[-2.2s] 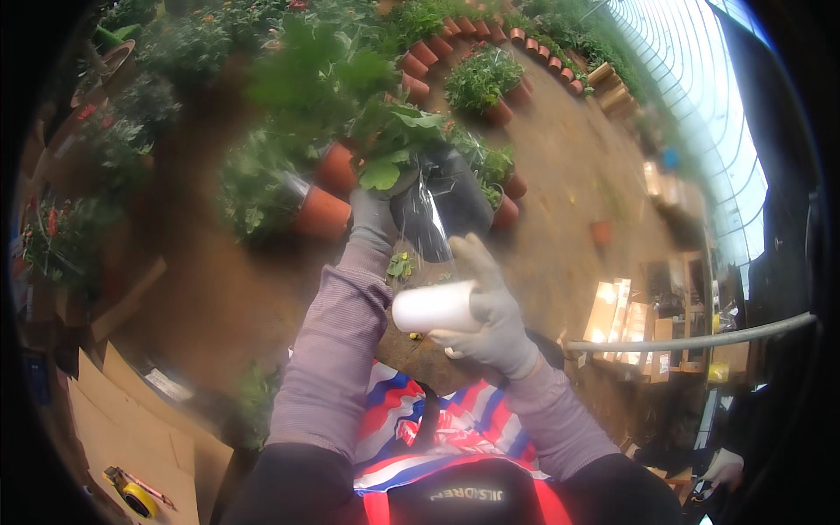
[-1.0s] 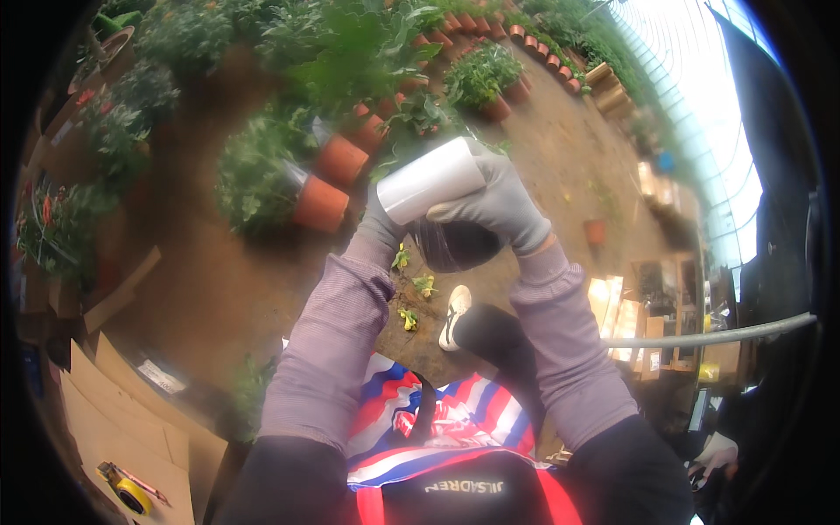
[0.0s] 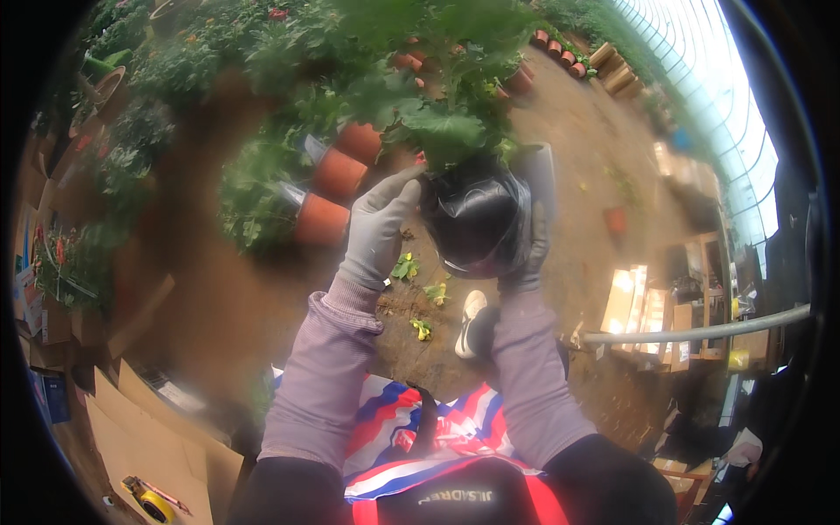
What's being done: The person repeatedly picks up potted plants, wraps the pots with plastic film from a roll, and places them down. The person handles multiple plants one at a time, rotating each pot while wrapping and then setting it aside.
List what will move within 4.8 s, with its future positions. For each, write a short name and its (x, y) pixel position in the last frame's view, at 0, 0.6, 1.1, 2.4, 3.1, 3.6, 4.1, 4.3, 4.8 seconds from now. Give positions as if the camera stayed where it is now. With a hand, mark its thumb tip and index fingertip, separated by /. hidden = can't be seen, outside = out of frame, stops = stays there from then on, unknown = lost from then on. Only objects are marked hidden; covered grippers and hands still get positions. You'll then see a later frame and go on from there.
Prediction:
leafy plant in black pot: (472, 213) (472, 235) (464, 248) (481, 235) (497, 262) (475, 207) (475, 226) (477, 241) (465, 232)
white roll of plastic film: (535, 186) (525, 163) (404, 201) (588, 191) (527, 189) (460, 340) (634, 174) (603, 204) (555, 165)
left hand: (421, 189)/(420, 173) (424, 200)/(439, 187) (447, 205)/(452, 188) (445, 217)/(469, 205) (477, 243)/(485, 216) (431, 185)/(454, 178) (440, 194)/(471, 193) (460, 222)/(463, 185) (459, 220)/(455, 179)
right hand: (535, 205)/(512, 181) (561, 178)/(541, 161) (429, 216)/(430, 194) (558, 206)/(553, 181) (525, 204)/(514, 190) (454, 347)/(478, 315) (566, 191)/(567, 175) (543, 209)/(560, 187) (504, 187)/(525, 162)

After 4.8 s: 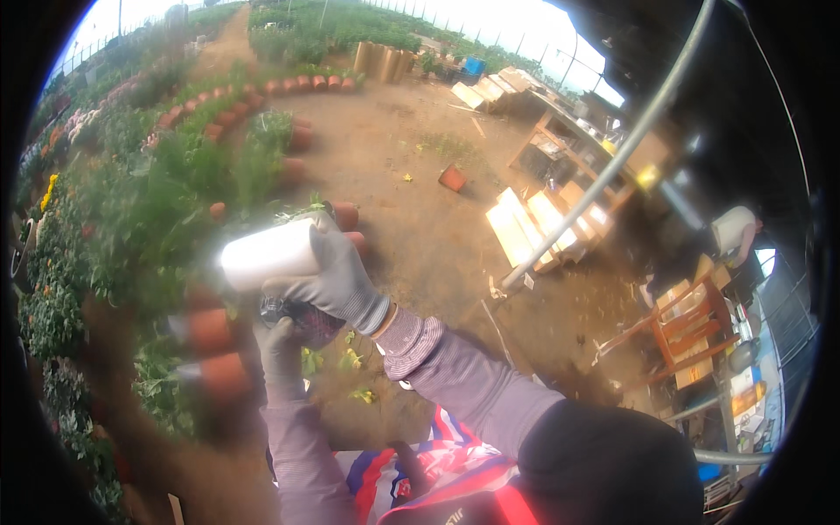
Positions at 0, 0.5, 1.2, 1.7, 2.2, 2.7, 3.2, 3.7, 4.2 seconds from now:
leafy plant in black pot: (302, 319) (270, 302) outside (290, 519) (271, 502) (248, 494) (239, 487) stops
white roll of plastic film: (270, 255) (358, 299) (359, 352) (360, 370) stops
white plant label: (279, 388) (279, 388) (279, 388) (279, 388) (254, 430) (223, 481) stops
left hand: (284, 319)/(267, 286) (261, 311)/(274, 287) outside outside (293, 516)/(278, 514) (277, 515)/(265, 507) (260, 502)/(254, 501) (260, 507)/(260, 519) (223, 379)/(217, 380)
right hand: (275, 283)/(281, 247) (335, 318)/(350, 305) (367, 395)/(371, 385) (330, 384)/(325, 367) (272, 417)/(270, 413) (251, 476)/(248, 476) (244, 486)/(240, 473) (259, 466)/(257, 451) (296, 401)/(296, 399)

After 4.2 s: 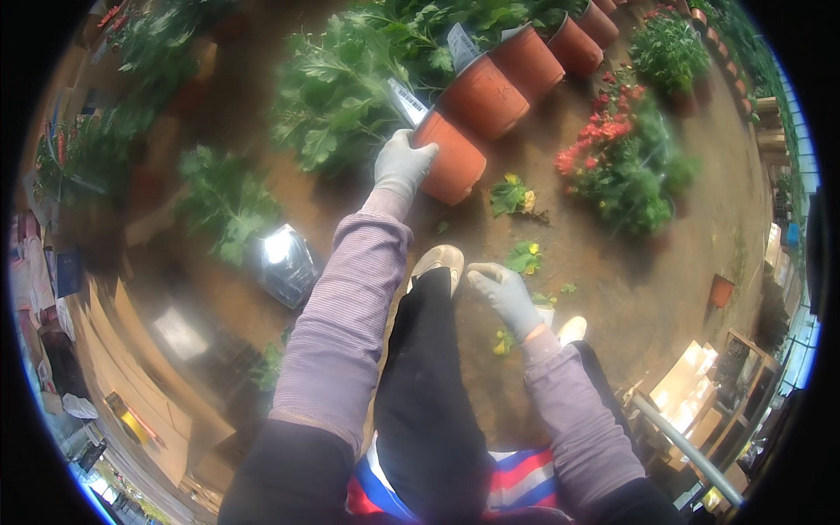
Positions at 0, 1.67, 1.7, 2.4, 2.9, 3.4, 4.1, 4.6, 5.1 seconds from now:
leafy plant in orange pot: (444, 157) (465, 201) (466, 204) (720, 356) (730, 357) (718, 351) (717, 366) (676, 323) (708, 343)
white plant label: (408, 104) (512, 266) (517, 256) (501, 259) stops
left hand: (427, 148)/(417, 139) (449, 202)/(438, 206) (447, 204)/(437, 209) (746, 328)/(792, 291) (747, 336)/(765, 322) (737, 393)/(759, 355) (699, 325)/(706, 321) (697, 301)/(711, 281) (681, 420)/(687, 417)
right hand: (469, 276)/(467, 266) (513, 261)/(512, 257) (513, 259)/(505, 252) (730, 377)/(729, 283) (730, 346)/(773, 310) (732, 365)/(754, 294) (714, 333)/(771, 310) (705, 372)/(697, 309) (684, 327)/(749, 288)

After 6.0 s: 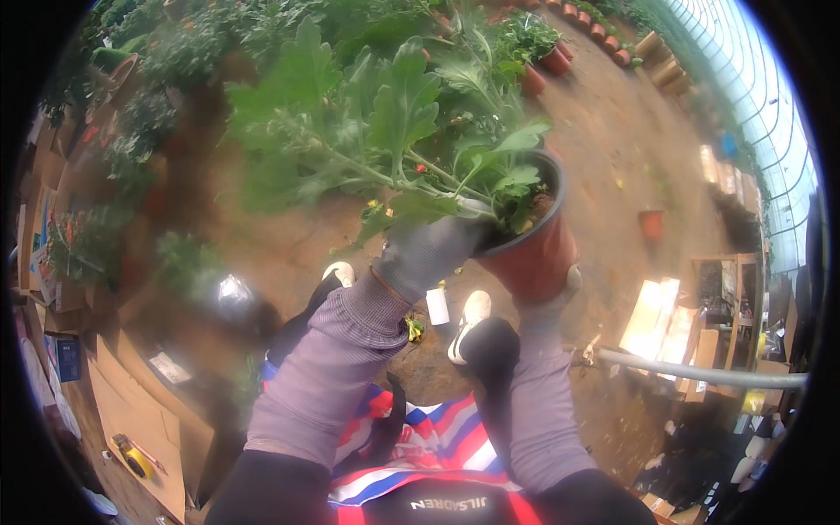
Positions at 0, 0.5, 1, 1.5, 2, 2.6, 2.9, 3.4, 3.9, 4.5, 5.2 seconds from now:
leafy plant in orange pot: (528, 247) (534, 238) (520, 274) (536, 277) (539, 282) (543, 296) (540, 284) (533, 284) (514, 277) (474, 253) (491, 263)
left hand: (478, 222)/(481, 216) (500, 245)/(513, 229) (495, 255)/(513, 247) (499, 265)/(525, 263) (511, 274)/(519, 258) (527, 288)/(533, 267) (530, 278)/(535, 267) (517, 269)/(516, 256) (519, 276)/(489, 217) (472, 208)/(448, 183) (506, 246)/(475, 185)
right hand: (469, 230)/(527, 178) (557, 285)/(575, 247) (508, 270)/(542, 231) (570, 285)/(570, 264) (572, 281)/(578, 263) (597, 248)/(604, 263) (581, 235)/(594, 249) (566, 259)/(559, 263) (596, 266)/(562, 226) (506, 226)/(512, 227) (546, 239)/(523, 213)

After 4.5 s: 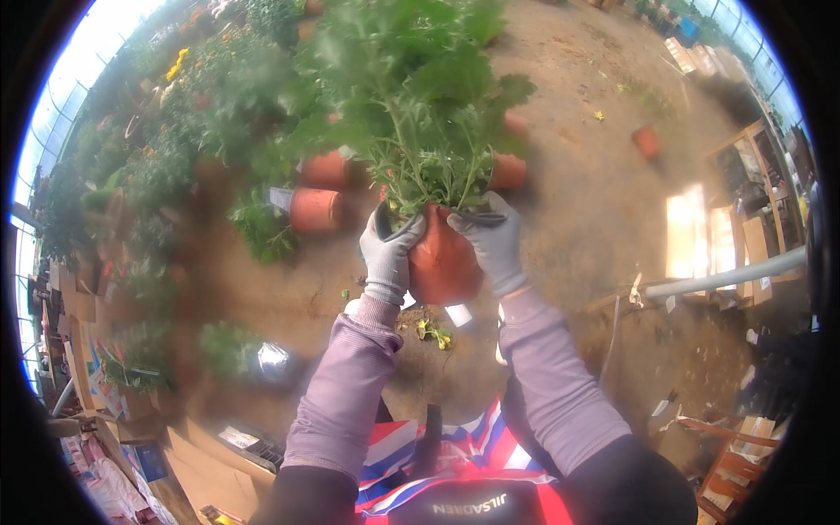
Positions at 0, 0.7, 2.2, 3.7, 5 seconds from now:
leafy plant in orange pot: (442, 252) (463, 254) (436, 261) (346, 236) (340, 259)
left hand: (421, 213)/(397, 199) (463, 234)/(420, 190) (429, 226)/(423, 208) (277, 210)/(292, 193) (291, 244)/(271, 216)
right hand: (458, 215)/(469, 213) (508, 209)/(483, 194) (444, 229)/(443, 209) (489, 293)/(487, 288) (445, 309)/(444, 306)

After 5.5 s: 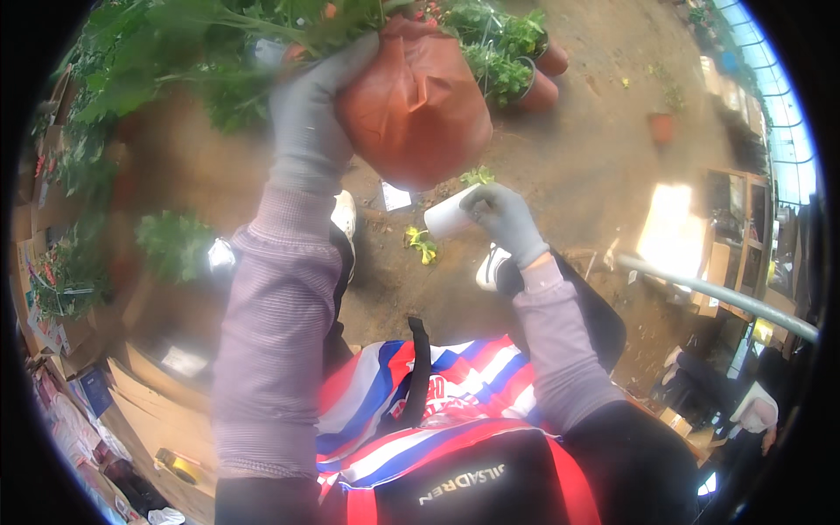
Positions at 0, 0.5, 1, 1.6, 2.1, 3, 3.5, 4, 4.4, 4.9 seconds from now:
white roll of plastic film: (453, 211) (320, 521) (302, 344) (255, 262) (151, 343) outside hidden (460, 316) (342, 303) (616, 147)
leafy plant in orange pot: (412, 102) (469, 120) (463, 113) (476, 114) (434, 68) (462, 151) (461, 102) (427, 130) (473, 108) (504, 136)
left hand: (356, 49)/(358, 35) (431, 68)/(411, 43) (450, 74)/(437, 45) (428, 87)/(453, 68) (378, 61)/(377, 40) (395, 100)/(422, 78) (399, 74)/(420, 55) (355, 82)/(391, 59) (422, 80)/(452, 68) (450, 114)/(442, 79)
right hand: (473, 217)/(465, 204) (527, 244)/(525, 222) (480, 80)/(483, 73) (443, 11)/(457, 9) (376, 207)/(417, 136) (510, 56)/(507, 12) (358, 281)/(369, 198) (496, 249)/(501, 233) (472, 180)/(497, 140) (588, 150)/(555, 119)

